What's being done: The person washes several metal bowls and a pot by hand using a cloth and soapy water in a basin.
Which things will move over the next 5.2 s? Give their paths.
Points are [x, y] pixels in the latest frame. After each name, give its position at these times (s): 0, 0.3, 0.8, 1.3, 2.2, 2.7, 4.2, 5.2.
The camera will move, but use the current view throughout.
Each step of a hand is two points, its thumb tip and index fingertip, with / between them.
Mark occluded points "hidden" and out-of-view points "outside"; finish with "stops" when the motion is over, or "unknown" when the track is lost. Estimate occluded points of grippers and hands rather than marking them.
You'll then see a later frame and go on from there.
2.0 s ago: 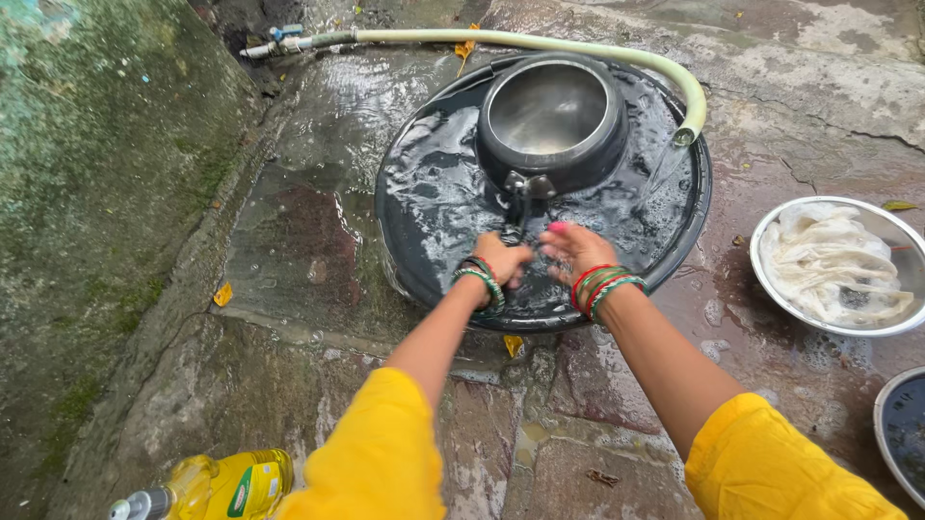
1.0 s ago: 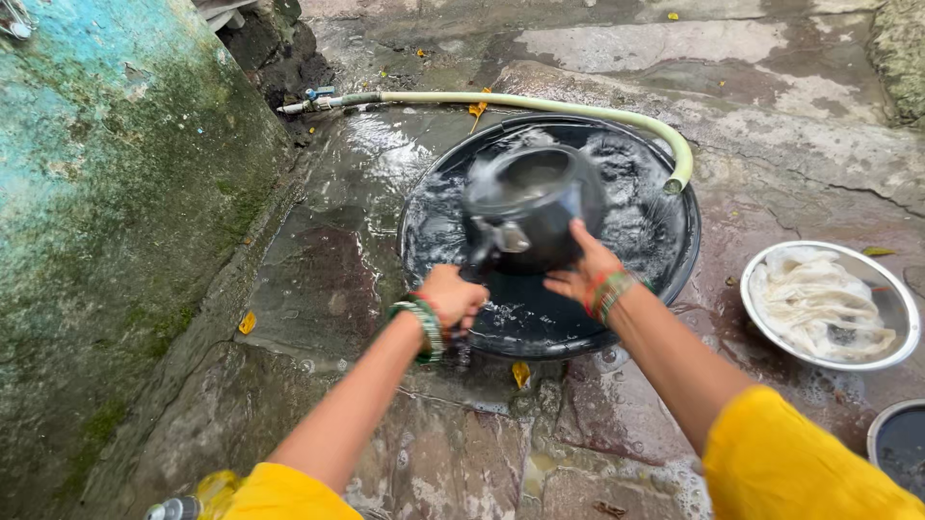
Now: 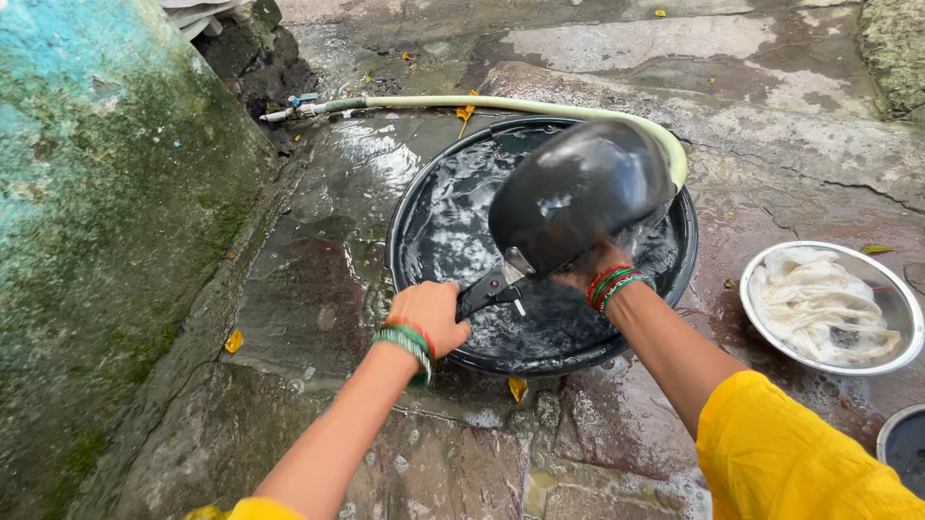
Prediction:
black pressure cooker: [581, 195] [571, 177] [556, 178] [579, 174] outside outside outside outside
left hand: [461, 323]/[447, 309] [437, 291]/[436, 269] [405, 273]/[407, 238] [497, 346]/[494, 320] outside outside outside [744, 339]/[709, 329]
right hand: [591, 221]/[562, 216] [585, 189]/[555, 184] [614, 208]/[591, 190] [717, 172]/[655, 170] unknown

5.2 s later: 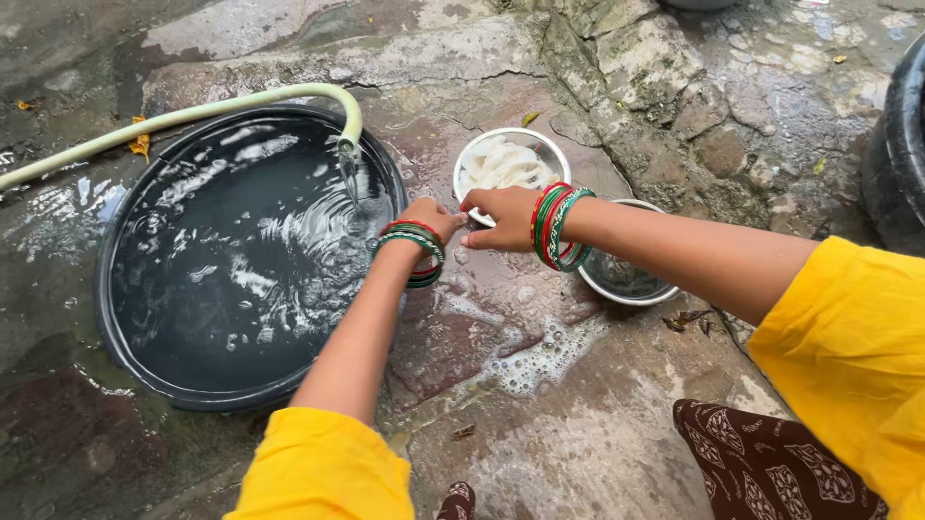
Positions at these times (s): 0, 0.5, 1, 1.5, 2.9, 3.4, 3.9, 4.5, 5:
aluminium pot with flared rim: outside outside outside outside [458, 251] [459, 247] [457, 235] [454, 236] [446, 232]
white washing cloth: [506, 168] [506, 168] [506, 168] [506, 168] [506, 168] [506, 168] [484, 161] [493, 127] [489, 143]
left hand: [465, 220]/[446, 227] [464, 205]/[445, 210] [571, 79]/[544, 43] [610, 36]/outside [373, 246]/[358, 235] [412, 232]/[385, 221] [405, 238]/[385, 217] stops
right hand: [467, 244]/[467, 209] [513, 196]/[509, 157] [596, 28]/outside [637, 0]/outside [509, 306]/[505, 280] [511, 229]/[510, 211] [469, 197]/[458, 168] [519, 91]/[510, 87] [430, 209]/[422, 189]

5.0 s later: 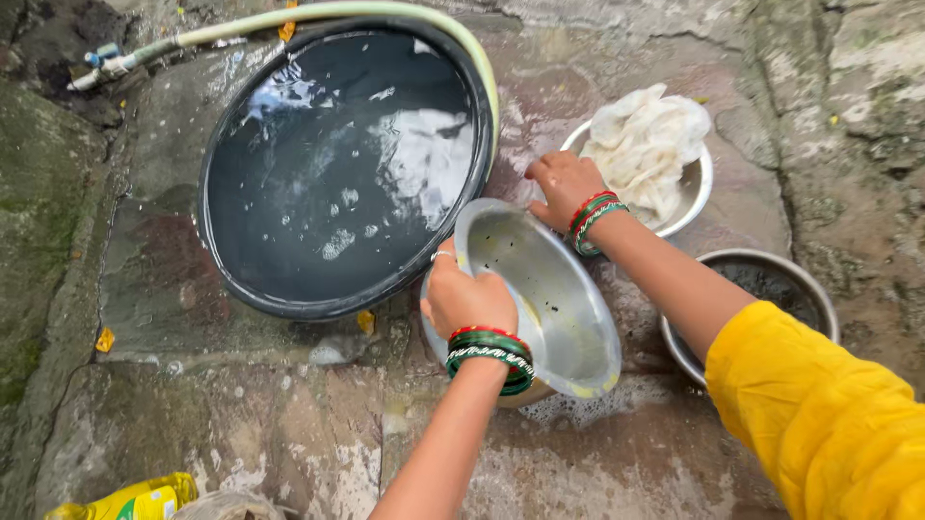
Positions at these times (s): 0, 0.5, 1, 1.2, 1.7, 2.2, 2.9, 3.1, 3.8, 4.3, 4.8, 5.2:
aluminium pot with flared rim: [523, 302] [519, 302] [519, 314] [522, 313] [516, 335] [518, 353] [527, 356] [533, 356] [530, 362] [530, 364] [526, 358] [521, 318]
white washing cloth: [646, 144] [629, 149] [638, 166] [629, 167] [610, 205] [551, 346] [555, 327] [559, 316] [557, 293] [502, 377] [521, 399] [515, 355]
left hand: [475, 277]/[465, 232] [474, 280]/[464, 237] [471, 285]/[462, 243] [467, 287]/[456, 244] [466, 301]/[460, 258] [456, 317]/[455, 270] [496, 301]/[503, 248] [498, 306]/[511, 255] [507, 292]/[501, 258] [514, 282]/[504, 249] [487, 318]/[462, 276] [505, 242]/[500, 216]
right hand: [534, 209]/[533, 179] [632, 185]/[623, 162] [620, 197]/[622, 155] [613, 218]/[604, 161] [613, 231]/[609, 199] [559, 348]/[539, 310] [557, 366]/[520, 324] [555, 348]/[536, 320] [555, 337]/[547, 313] [488, 384]/[494, 374] [515, 448]/[514, 389] [511, 391]/[503, 358]

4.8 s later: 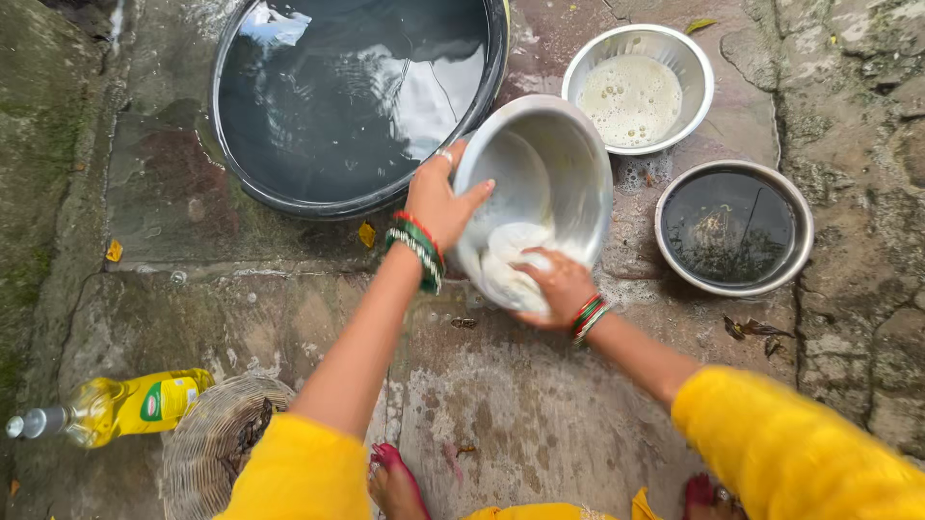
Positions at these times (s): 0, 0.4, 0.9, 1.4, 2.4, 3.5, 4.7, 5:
aluminium pot with flared rim: [530, 202] [528, 164] [526, 167] [533, 196] [523, 180] [530, 177] [530, 169] [524, 182]
white washing cloth: [520, 266] [517, 222] [483, 216] [528, 234] [478, 218] [536, 213] [505, 233] [501, 230]
left hand: [492, 182]/[468, 142] [512, 99]/[508, 75] [508, 115]/[508, 85] [537, 125]/[530, 99] [516, 122]/[513, 95] [505, 106]/[498, 74] [498, 167]/[478, 121] [502, 130]/[495, 97]
right hand: [513, 314]/[513, 262] [511, 260]/[504, 231] [466, 221]/[471, 213] [530, 298]/[509, 243] [462, 235]/[464, 217] [531, 260]/[518, 227] [488, 286]/[507, 235] [498, 262]/[491, 244]

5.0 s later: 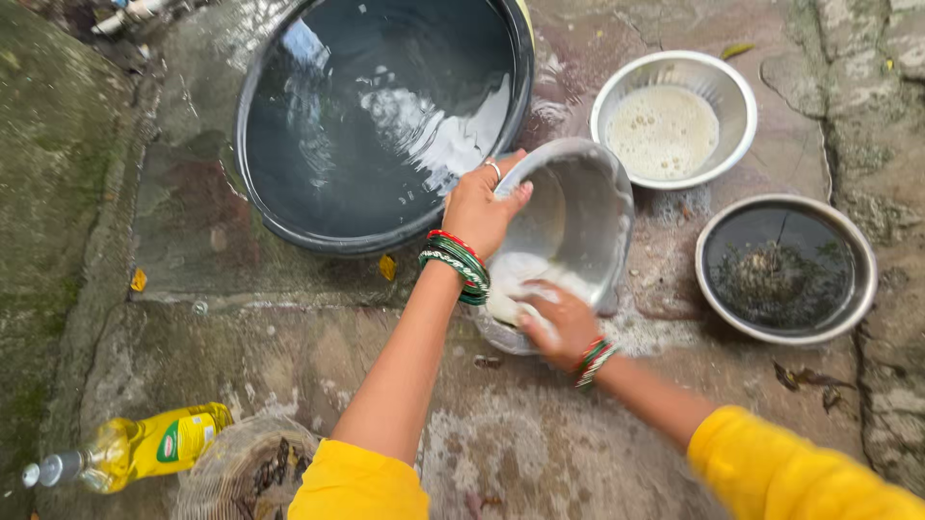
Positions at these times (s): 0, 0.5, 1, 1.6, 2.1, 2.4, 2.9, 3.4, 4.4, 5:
aluminium pot with flared rim: [552, 243] [563, 238] [560, 240] [557, 240] [560, 235] [559, 235] [564, 237] [566, 231] [570, 252] [586, 250]
white washing cloth: [528, 286] [550, 258] [554, 236] [557, 217] [568, 183] [566, 179] [571, 170] [597, 184] [524, 324] [617, 182]
left hand: [530, 192]/[522, 160] [549, 171]/[544, 147] [548, 167]/[539, 150] [544, 165]/[538, 155] [548, 158]/[545, 151] [551, 159]/[547, 151] [554, 157]/[548, 151] [554, 153]/[550, 145] [545, 230]/[534, 192] [599, 172]/[587, 163]
right hand: [525, 320]/[517, 300] [537, 297]/[534, 267] [520, 278]/[543, 229] [536, 238]/[542, 213] [524, 211]/[522, 197] [517, 202]/[517, 183] [555, 172]/[531, 180] [559, 222]/[539, 201] [499, 349]/[514, 321] [589, 215]/[557, 193]

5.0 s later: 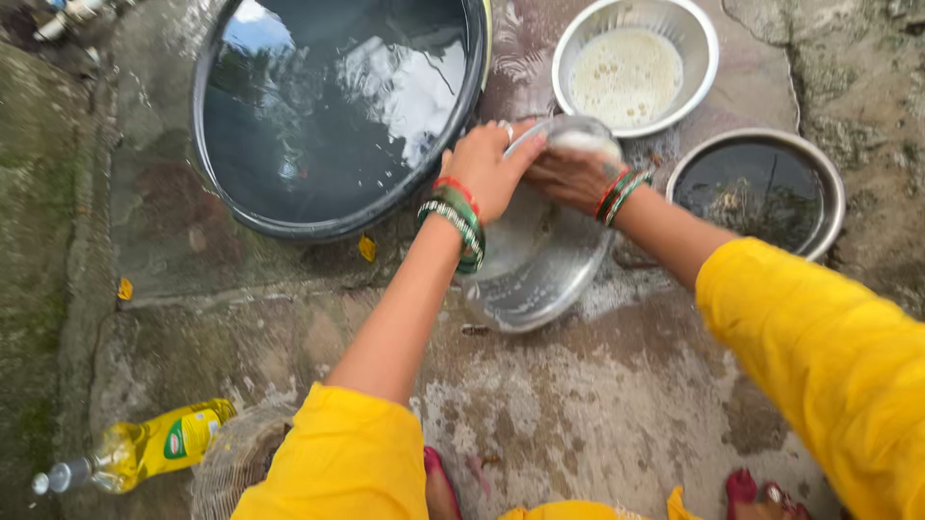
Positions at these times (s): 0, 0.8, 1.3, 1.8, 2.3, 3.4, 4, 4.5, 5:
aluminium pot with flared rim: [539, 224] [562, 236] [539, 236] [481, 272] [537, 242] [543, 240] [569, 85] [501, 114] [521, 172]
white washing cloth: [578, 149] [539, 250] [548, 251] [608, 229] [628, 210] [560, 272] [595, 264] [518, 133] [614, 205]
left hand: [540, 144]/[533, 135] [550, 170]/[541, 149] [545, 170]/[544, 151] [505, 196]/[506, 169] [536, 157]/[520, 172] [521, 157]/[507, 205] [415, 142]/[465, 141] [432, 103]/[478, 85] [438, 119]/[469, 136]
right hand: [555, 185]/[520, 166] [526, 284]/[529, 219] [506, 292]/[531, 227] [638, 184]/[590, 177] [698, 208]/[660, 163] [449, 291]/[491, 219] [650, 146]/[655, 152] [470, 142]/[561, 76] [629, 204]/[633, 169]

